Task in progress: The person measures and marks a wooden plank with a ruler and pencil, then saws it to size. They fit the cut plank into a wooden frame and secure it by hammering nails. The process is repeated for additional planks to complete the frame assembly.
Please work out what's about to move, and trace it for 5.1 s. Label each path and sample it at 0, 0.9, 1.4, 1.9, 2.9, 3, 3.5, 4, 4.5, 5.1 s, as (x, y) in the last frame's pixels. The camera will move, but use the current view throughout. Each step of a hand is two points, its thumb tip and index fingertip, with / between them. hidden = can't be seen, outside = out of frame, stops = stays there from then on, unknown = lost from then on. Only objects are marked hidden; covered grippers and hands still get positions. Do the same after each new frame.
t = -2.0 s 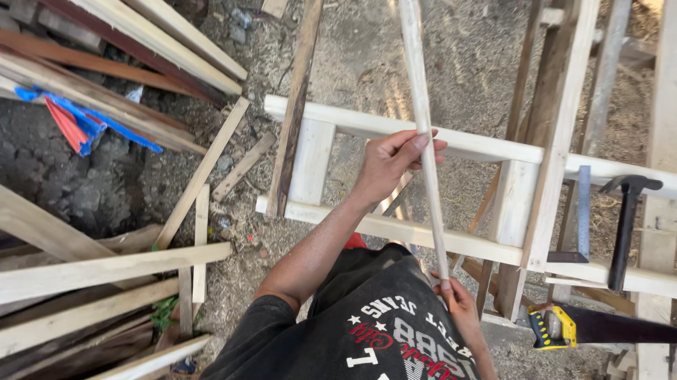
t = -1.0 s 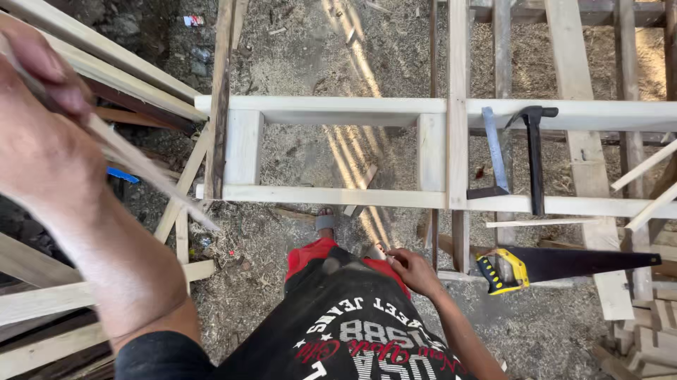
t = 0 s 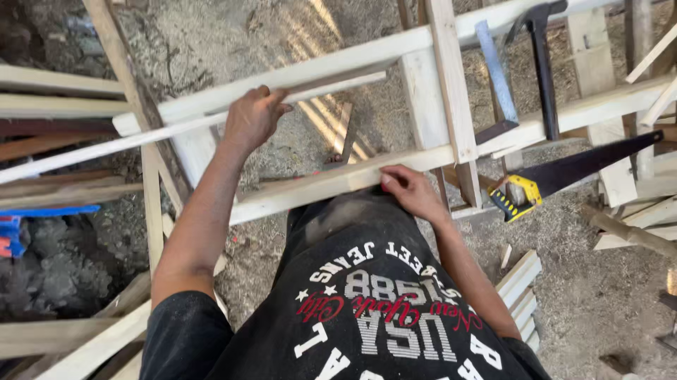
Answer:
long thin pale wooden strip: (169, 132) (143, 121) (118, 114) (143, 95) (279, 116) (260, 149) stops
metal try square with dark handle: (498, 82) (498, 82) (498, 82) (498, 82) (498, 82) (538, 103) (564, 126) (505, 200) (460, 171) (459, 165)
left hand: (291, 111)/(285, 97) (300, 120)/(292, 107) (200, 119)/(210, 119) (191, 127)/(202, 126) (309, 128)/(316, 133) (339, 139)/(340, 142) (476, 202)/(474, 168) (457, 180)/(473, 189) (417, 153)/(415, 138) (416, 147)/(417, 131)
right hand: (385, 180)/(383, 172) (394, 77)/(383, 80) (383, 83)/(376, 87) (361, 81)/(355, 85) (511, 147)/(520, 141) (510, 138)/(524, 138) (500, 160)/(504, 168) (507, 187)/(501, 178) (447, 194)/(446, 197) (446, 190)/(446, 189)

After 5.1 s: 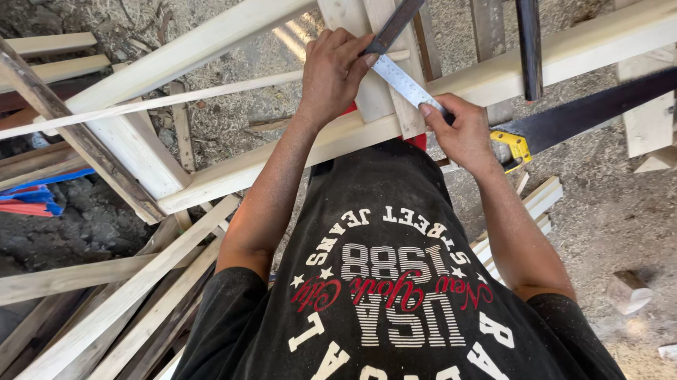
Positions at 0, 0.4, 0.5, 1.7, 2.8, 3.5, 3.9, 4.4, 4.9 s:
metal try square with dark handle: (400, 80) (396, 73) (397, 73) (369, 94) (368, 89) (366, 86) (369, 86) (372, 83) (368, 76)
black pencil: hidden hidden hidden hidden (438, 137) (452, 99) (440, 103) (445, 99) (450, 98)
left hand: (374, 57)/(371, 34) (348, 62)/(360, 36) (358, 70)/(360, 40) (419, 40)/(420, 33) (425, 42)/(435, 33) (424, 43)/(435, 35) (428, 40)/(440, 35) stops
right hand: (424, 109)/(427, 106) (451, 108)/(453, 85) (446, 112)/(457, 85) (519, 241)/(530, 229) (448, 126)/(456, 103) (447, 86)/(464, 68) (434, 93)/(448, 77) (441, 88)/(461, 70) (448, 89)/(468, 66)

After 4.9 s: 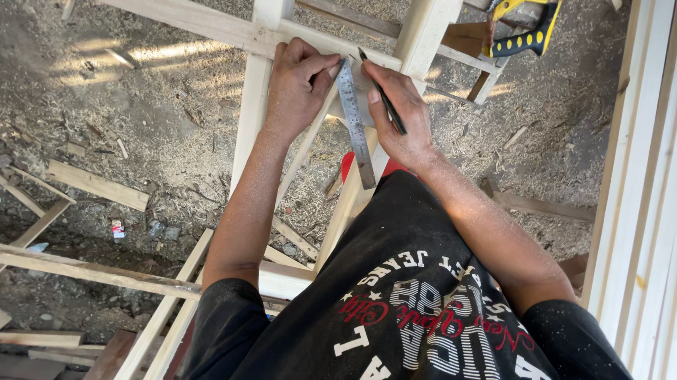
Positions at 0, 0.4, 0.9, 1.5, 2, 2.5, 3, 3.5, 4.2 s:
long thin pale wooden strip: (278, 198) (278, 198) (278, 198) (278, 198) (278, 198) (278, 198) (278, 198) (267, 167) (238, 146)
metal try square with dark handle: (352, 114) (353, 113) (353, 113) (349, 113) (347, 106) (334, 104) outside outside outside
black pencil: (384, 95) (374, 91) (374, 91) (371, 93) (373, 85) (374, 94) outside hidden hidden
left hand: (335, 69)/(338, 56) (336, 67)/(341, 53) (338, 71)/(339, 51) (336, 72)/(335, 51) (330, 72)/(331, 51) (306, 48)/(307, 38) outside (289, 64)/(272, 72) (276, 64)/(265, 68)
right hand: (374, 93)/(370, 62) (363, 89)/(358, 57) (364, 91)/(358, 59) (360, 90)/(357, 60) (361, 89)/(357, 64) (364, 102)/(357, 71) outside outside outside

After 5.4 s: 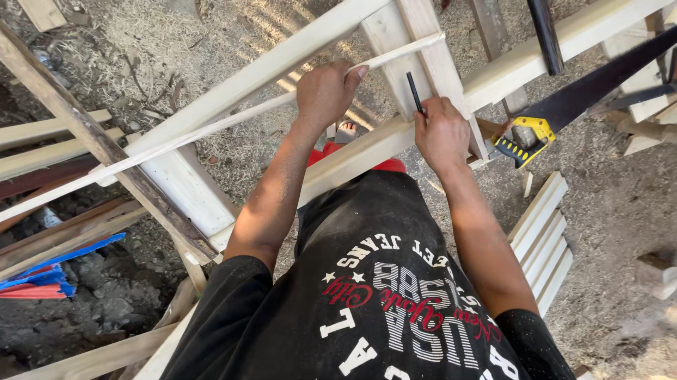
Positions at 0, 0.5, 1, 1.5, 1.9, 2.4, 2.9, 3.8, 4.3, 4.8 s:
long thin pale wooden strip: (180, 141) (195, 137) (288, 174) (369, 158) (461, 70) (408, 42) hidden hidden hidden hidden
black pencil: (416, 95) (421, 78) (394, 56) stops
hand saw with yellow and black handle: (577, 95) (577, 95) (577, 95) (564, 93) (566, 173) (485, 197) (389, 87) (446, 38) outside (487, 19)
left hand: (365, 70)/(353, 77) (364, 72)/(351, 79) (385, 78)/(369, 83) (408, 87)/(393, 73) (406, 38)/(382, 54) outside/(351, 17) outside/(354, 33) outside outside outside
right hand: (418, 114)/(425, 107) (422, 97)/(435, 100) (532, 153)/(528, 169) (527, 133)/(524, 138) (544, 225)/(544, 225) (450, 287)/(451, 262) (385, 182)/(402, 156) (392, 118)/(404, 94) (399, 74)/(404, 61) (404, 94)/(424, 65)

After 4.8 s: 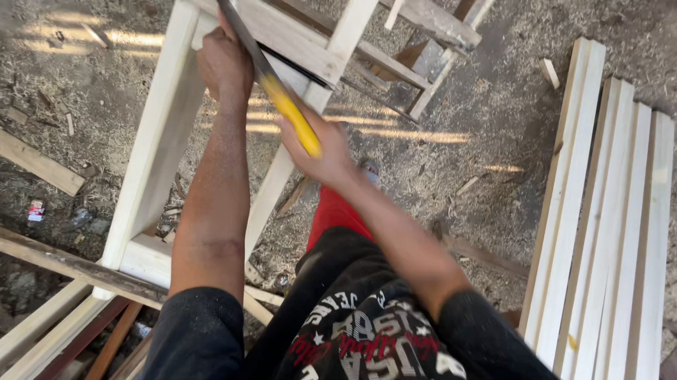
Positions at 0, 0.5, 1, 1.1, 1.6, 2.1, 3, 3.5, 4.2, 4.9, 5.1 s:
long thin pale wooden strip: hidden hidden hidden hidden hidden hidden (264, 257) (234, 334) outside outside (170, 375)
hand saw with yellow and black handle: (249, 44) (261, 57) (275, 73) (239, 16) (239, 17) (442, 70) outside (423, 54) stops
left hand: (223, 9)/(242, 50) (228, 11)/(244, 43) (223, 11)/(242, 48) (242, 12)/(240, 39) (228, 20)/(241, 40) outside/(216, 37) (271, 118)/(261, 107) (183, 275)/(184, 264) outside (144, 375)/(143, 379) (188, 322)/(179, 316)
right hand: (279, 121)/(286, 83) (297, 139)/(300, 101) (303, 146)/(299, 109) (247, 78)/(254, 59) (243, 85)/(253, 63) (418, 136)/(452, 101) (437, 78)/(464, 33) (313, 209)/(299, 200) (313, 265)/(308, 247) (286, 281)/(283, 264) (269, 220)/(275, 209)

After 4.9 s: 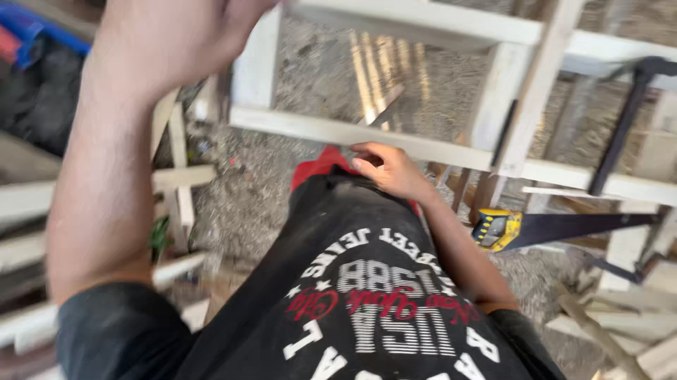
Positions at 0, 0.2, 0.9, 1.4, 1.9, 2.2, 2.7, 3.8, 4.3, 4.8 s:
long thin pale wooden strip: (160, 50) (183, 37) (241, 39) (241, 58) (218, 47) (250, 57) (225, 55) (243, 70) (232, 73) (230, 67)
black pencil: (504, 134) (504, 134) (504, 134) (504, 134) (504, 134) (504, 134) hidden (501, 119) (335, 99) (330, 96)
left hand: (249, 19)/(230, 13) (285, 56)/(282, 37) (306, 54)/(305, 41) (305, 66)/(303, 53) (277, 48)/(265, 24) (232, 59)/(211, 40) (226, 53)/(214, 42) (246, 74)/(234, 64) (236, 80)/(227, 65) (239, 73)/(229, 61)
right hand: (352, 163)/(350, 148) (395, 122)/(386, 118) (459, 67)/(454, 67) (463, 62)/(455, 66) (487, 77)/(482, 76) (496, 79)/(489, 77) (481, 78)/(469, 91) (484, 111)/(491, 113) (301, 79)/(306, 71) (300, 72)/(305, 67)

